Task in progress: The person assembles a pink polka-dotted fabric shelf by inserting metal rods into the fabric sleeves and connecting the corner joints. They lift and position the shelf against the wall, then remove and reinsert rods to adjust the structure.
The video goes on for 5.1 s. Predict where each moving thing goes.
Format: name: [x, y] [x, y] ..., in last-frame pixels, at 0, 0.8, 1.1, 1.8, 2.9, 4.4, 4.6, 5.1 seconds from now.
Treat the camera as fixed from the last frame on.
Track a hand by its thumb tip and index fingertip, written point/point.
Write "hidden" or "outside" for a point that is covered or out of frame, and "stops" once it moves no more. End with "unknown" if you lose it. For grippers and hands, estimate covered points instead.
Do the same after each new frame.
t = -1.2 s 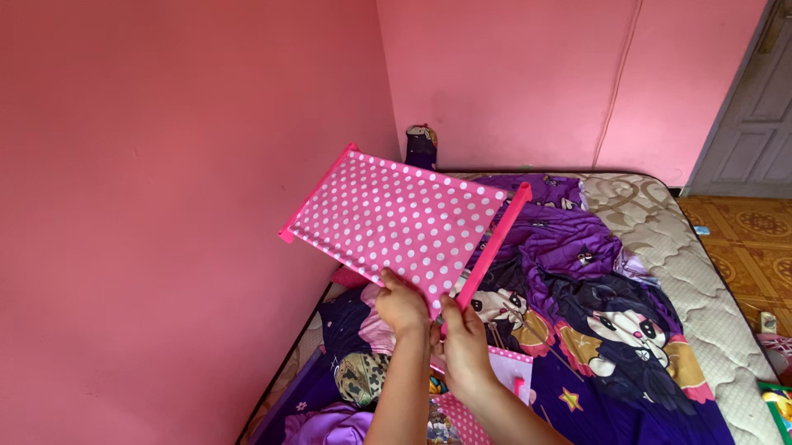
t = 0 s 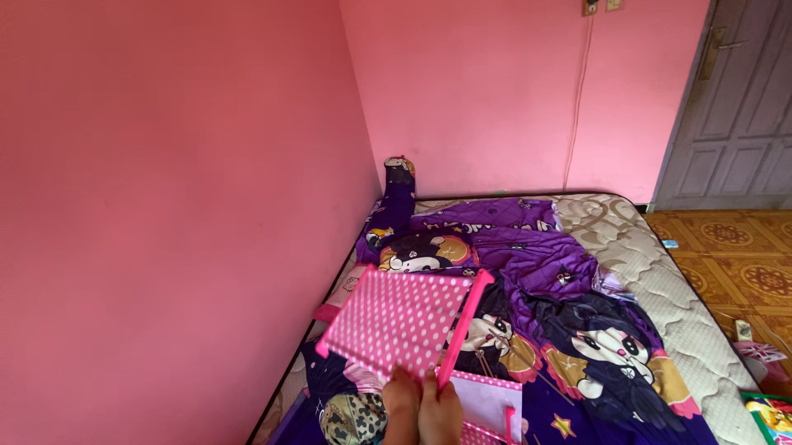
pink polka-dot fabric shelf panel: [398, 321] [385, 317] [388, 316] [398, 321] [403, 313] [359, 261] [360, 275] [356, 285]
left hand: [395, 361]/[407, 382] [389, 366]/[407, 390] [390, 364]/[406, 386] [386, 361]/[407, 366] [399, 362]/[414, 376] [361, 326]/[358, 311] [355, 333]/[364, 322] [355, 338]/[371, 334]
right hand: [430, 367]/[434, 379] [430, 369]/[436, 381] [431, 372]/[437, 385] [423, 401]/[422, 380] [421, 388]/[436, 388] [464, 336]/[424, 343] [464, 332]/[435, 359] [458, 326]/[434, 358]

